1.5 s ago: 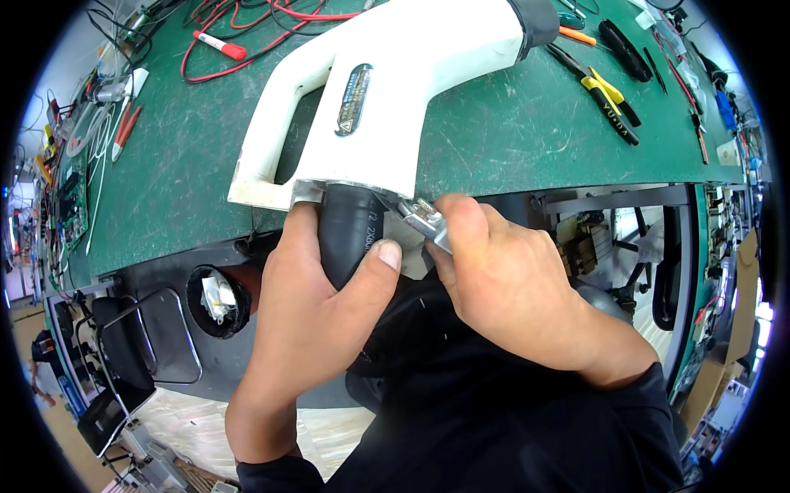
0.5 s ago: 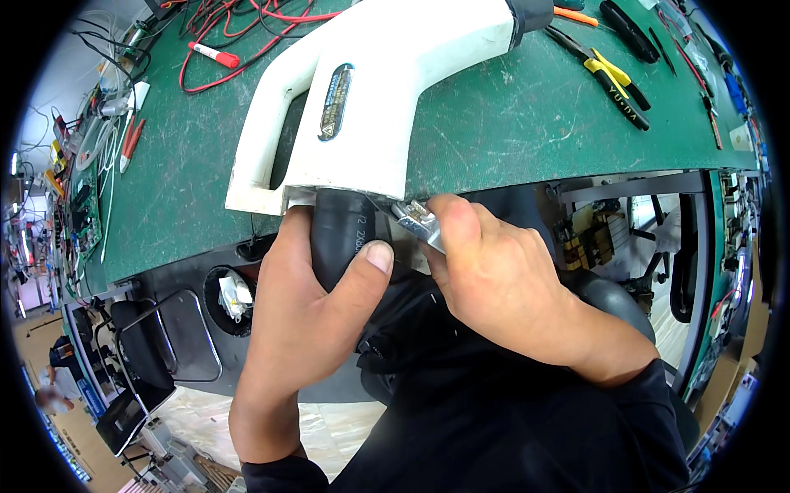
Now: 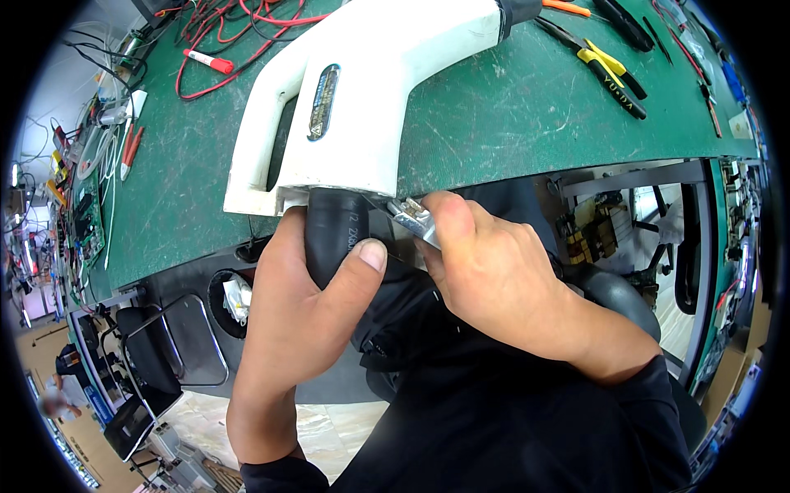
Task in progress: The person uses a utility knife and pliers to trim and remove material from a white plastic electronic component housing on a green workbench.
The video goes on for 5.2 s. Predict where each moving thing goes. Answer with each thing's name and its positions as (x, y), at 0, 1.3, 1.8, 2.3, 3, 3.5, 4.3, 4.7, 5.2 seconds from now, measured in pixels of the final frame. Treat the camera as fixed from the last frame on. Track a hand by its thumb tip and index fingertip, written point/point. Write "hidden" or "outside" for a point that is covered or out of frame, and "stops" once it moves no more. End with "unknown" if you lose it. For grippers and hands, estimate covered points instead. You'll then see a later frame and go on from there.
white and silver utility knife: (420, 223) (414, 227) (411, 228) (405, 224) (396, 224) (396, 224) (392, 222) stops
left hand: (378, 239)/(351, 223) (371, 250)/(349, 225) (372, 250)/(347, 226) (370, 241)/(345, 240) (365, 237)/(345, 235) (370, 237)/(349, 239) (357, 254)/(315, 251) stops
right hand: (432, 237)/(447, 225) (424, 249)/(435, 217) (424, 250)/(435, 218) (418, 241)/(434, 228) (410, 246)/(425, 216) (411, 248)/(428, 220) (404, 248)/(426, 228) (402, 247)/(425, 231) (405, 246)/(426, 224)

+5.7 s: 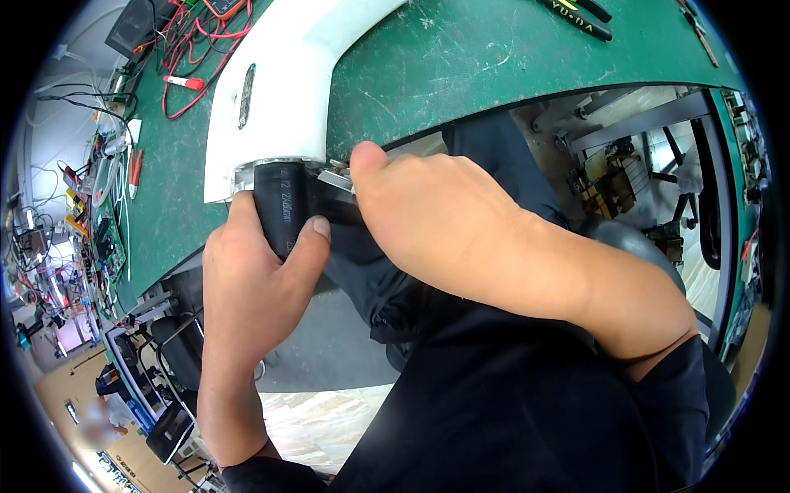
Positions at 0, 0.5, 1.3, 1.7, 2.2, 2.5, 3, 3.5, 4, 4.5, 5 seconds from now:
white EV charging plug with black cable stub: (290, 67) (290, 65) (300, 33) (298, 26) (267, 25) (250, 107) (282, 102) (289, 92) (299, 92) (299, 94) (280, 89)
white and silver utility knife: (342, 181) (349, 183) (354, 194) (464, 163) (489, 113) (524, 72) (491, 117) (442, 131) (436, 141) (470, 131) outside
left hand: (319, 224)/(279, 227) (309, 212)/(279, 222) (248, 184)/(239, 207) (212, 156)/(227, 225) (193, 228)/(363, 230) (321, 245)/(411, 226) (396, 203)/(444, 177) (411, 187)/(449, 187) (421, 191)/(445, 174) (392, 194)/(449, 189) (403, 207)/(397, 233)
right hand: (371, 208)/(385, 180) (378, 210)/(388, 184) (376, 229)/(390, 199) (462, 191)/(459, 162) (471, 150)/(465, 113) (494, 114)/(461, 58) (558, 129)/(445, 88) (479, 90)/(440, 96) (484, 105)/(440, 116) (497, 114)/(474, 100) outside

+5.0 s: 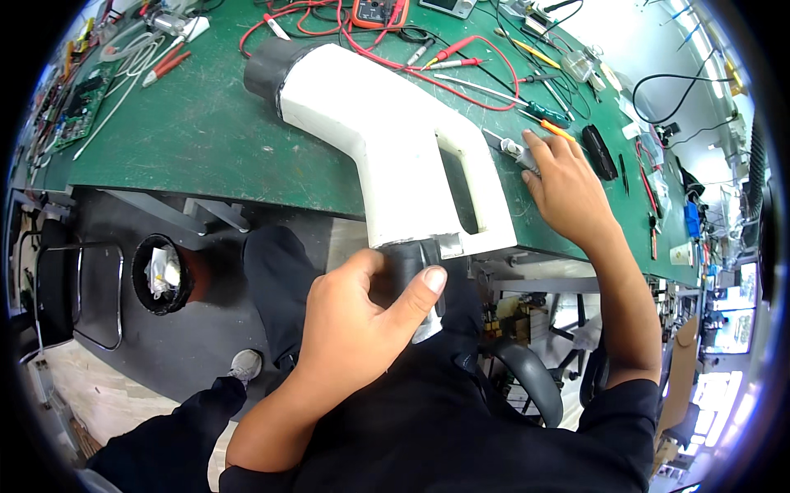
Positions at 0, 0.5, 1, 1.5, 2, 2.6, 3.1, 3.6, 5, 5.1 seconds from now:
white EV charging plug with black cable stub: (395, 136) (389, 134) (391, 133) (392, 134) (392, 138) (391, 130) (387, 128) (398, 135) (421, 166) (433, 159)
white and silver utility knife: (523, 157) (537, 167) stops
left hand: (443, 276)/(396, 291) (385, 274)/(366, 288) (393, 257)/(365, 297) (392, 250)/(360, 293) (380, 246)/(378, 281) (374, 259)/(357, 275) (372, 264)/(363, 265) (401, 268)/(380, 265) (367, 264)/(369, 287) (351, 233)/(366, 247)
right hand: (536, 167)/(532, 130) (434, 270)/(458, 238) (437, 250)/(455, 236) (436, 246)/(453, 239) (440, 250)/(450, 243) (427, 259)/(441, 246) (423, 273)/(441, 245) (443, 261)/(450, 241) unknown

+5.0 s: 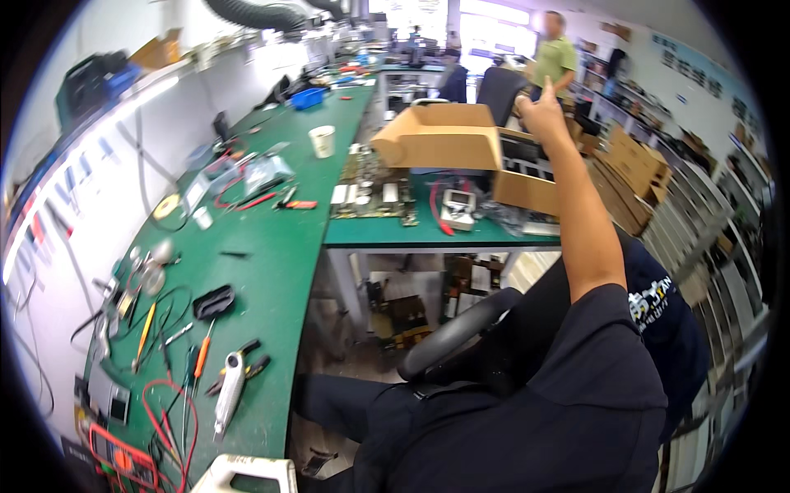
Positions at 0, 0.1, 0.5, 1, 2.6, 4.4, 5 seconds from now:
white EV charging plug with black cable stub: (244, 477) (238, 463) hidden hidden hidden (208, 471) (208, 471)
left hand: outside outside (278, 478)/(290, 457) (276, 469)/(291, 450) outside outside outside
right hand: (524, 97)/(552, 77) (565, 110)/(592, 101) (631, 163)/(649, 154) (638, 153)/(653, 141) (477, 330)/(485, 316) (494, 339)/(499, 335) outside

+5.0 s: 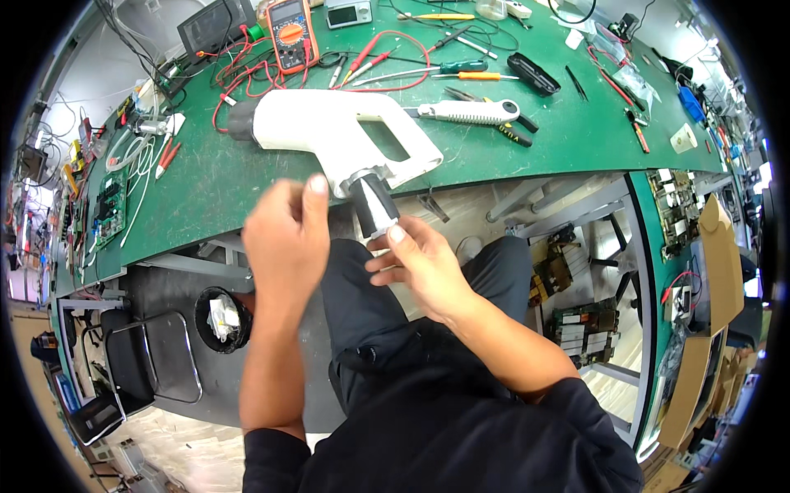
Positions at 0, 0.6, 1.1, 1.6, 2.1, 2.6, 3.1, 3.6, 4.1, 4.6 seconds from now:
white EV charging plug with black cable stub: (331, 129) (315, 123) (327, 119) (326, 117) (329, 116) (332, 110) (327, 110) (325, 118) (338, 146) (355, 141)
left hand: (323, 178)/(313, 191) (405, 158)/(398, 141) (413, 175)/(401, 142) (413, 166)/(398, 144) (416, 176)/(399, 143) (420, 180)/(416, 143) (431, 164)/(412, 139) (419, 182)/(417, 146) (382, 202)/(384, 221) (421, 194)/(434, 200)
right hand: (391, 225)/(376, 224) (413, 201)/(396, 212) (429, 192)/(369, 195) (437, 178)/(368, 204) (403, 189)/(370, 203) (396, 192)/(379, 207) (381, 208)/(379, 194) (383, 209)/(370, 214) (370, 231)/(367, 254) (441, 221)/(440, 181)

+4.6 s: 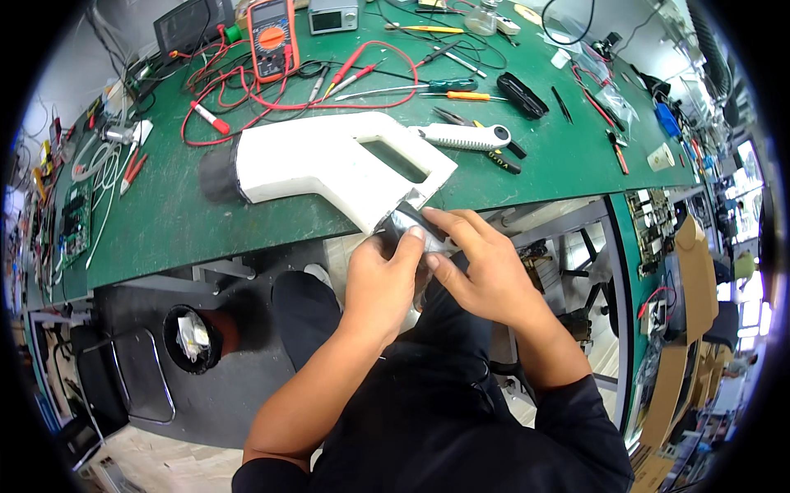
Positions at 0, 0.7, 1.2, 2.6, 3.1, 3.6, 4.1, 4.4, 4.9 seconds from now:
white EV charging plug with black cable stub: (333, 160) (275, 164) (279, 159) (266, 167) stops
white and silver utility knife: (460, 137) (460, 137) (459, 122) (345, 227) (335, 232) (309, 238) (314, 235) (324, 231) (335, 224)
left hand: (411, 229)/(422, 233) (289, 249)/(293, 249) (293, 242)/(305, 251) (282, 241)/(302, 263) (282, 239)/(301, 261) (284, 238)/(303, 258) (285, 240)/(307, 263) (285, 237)/(312, 255) (282, 239)/(308, 248)
right hand: (432, 258)/(433, 217) (398, 220)/(407, 201) (492, 131)/(481, 109) (426, 228)/(333, 201) (410, 244)/(326, 215) (390, 245)/(305, 221) (388, 229)/(310, 214) (385, 235)/(326, 211) (382, 233)/(331, 204)

